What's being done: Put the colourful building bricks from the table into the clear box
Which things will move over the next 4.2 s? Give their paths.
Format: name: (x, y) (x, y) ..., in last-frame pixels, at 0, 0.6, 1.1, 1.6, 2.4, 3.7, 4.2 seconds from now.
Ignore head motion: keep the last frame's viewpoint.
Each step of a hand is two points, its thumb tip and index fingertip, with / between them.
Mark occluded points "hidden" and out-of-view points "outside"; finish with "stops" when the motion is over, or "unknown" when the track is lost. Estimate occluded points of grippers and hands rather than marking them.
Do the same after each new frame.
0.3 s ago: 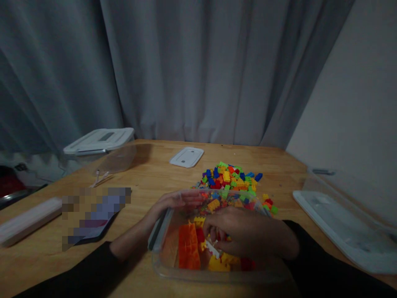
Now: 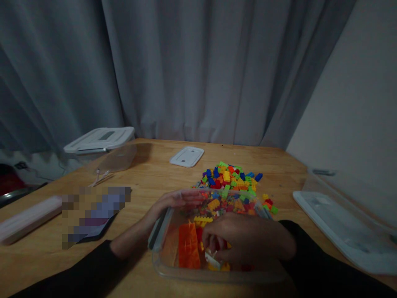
white building brick: (212, 261) (206, 264) (200, 267) (204, 268) stops
right hand: (219, 256)/(210, 255) (220, 262)/(211, 261) (214, 265)/(206, 266) (257, 162)/(255, 163) (264, 183)/(256, 176) (263, 182)/(266, 184) (257, 172)/(255, 172)

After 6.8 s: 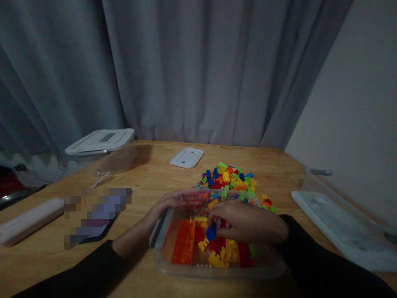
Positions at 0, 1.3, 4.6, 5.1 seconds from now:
right hand: (220, 232)/(212, 231) (222, 233)/(217, 233) (253, 180)/(249, 177) (253, 181)/(249, 179)

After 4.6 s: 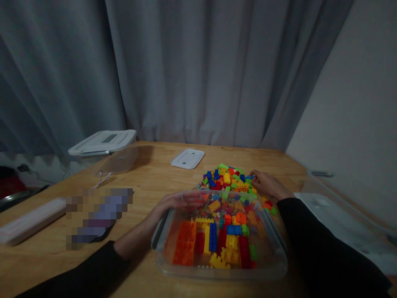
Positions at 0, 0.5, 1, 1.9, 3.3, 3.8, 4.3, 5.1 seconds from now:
light green brick: hidden hidden hidden hidden hidden (260, 194) (258, 190) (221, 204)

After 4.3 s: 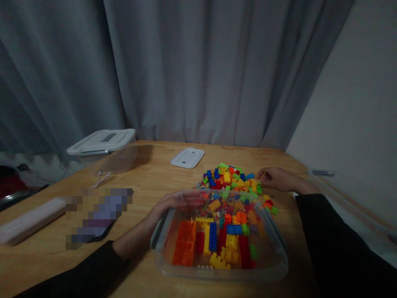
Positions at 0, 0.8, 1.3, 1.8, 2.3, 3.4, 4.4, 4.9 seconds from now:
light green brick: (259, 189) (221, 203) (220, 215) (221, 220) (219, 224) (217, 233) (217, 230) (217, 230)
right hand: (263, 184)/(259, 181) (226, 207)/(220, 200) (224, 216)/(215, 215) (227, 219)/(218, 222) (227, 221)/(216, 226) (220, 225)/(217, 232) (258, 169)/(256, 172) (263, 185)/(259, 186)

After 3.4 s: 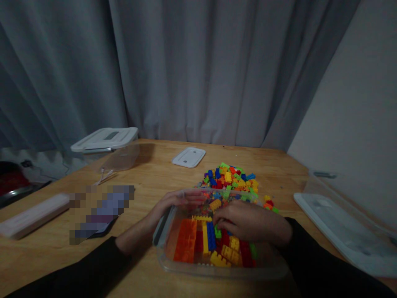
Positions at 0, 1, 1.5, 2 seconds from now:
right hand: (220, 224)/(217, 231) (260, 169)/(257, 172) (264, 185)/(259, 186) (260, 186)/(253, 185)

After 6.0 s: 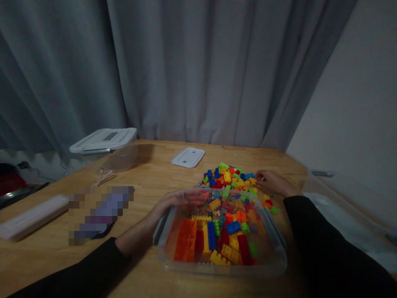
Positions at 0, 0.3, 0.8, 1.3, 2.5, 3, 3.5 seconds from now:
small yellow brick: (259, 185) (249, 171) (222, 203) (220, 221) (219, 235) stops
right hand: (259, 182)/(256, 181) (254, 172)/(251, 169) (229, 203)/(223, 200) (227, 220)/(219, 218) (225, 232)/(219, 239) (224, 232)/(217, 241) (218, 223)/(212, 224)

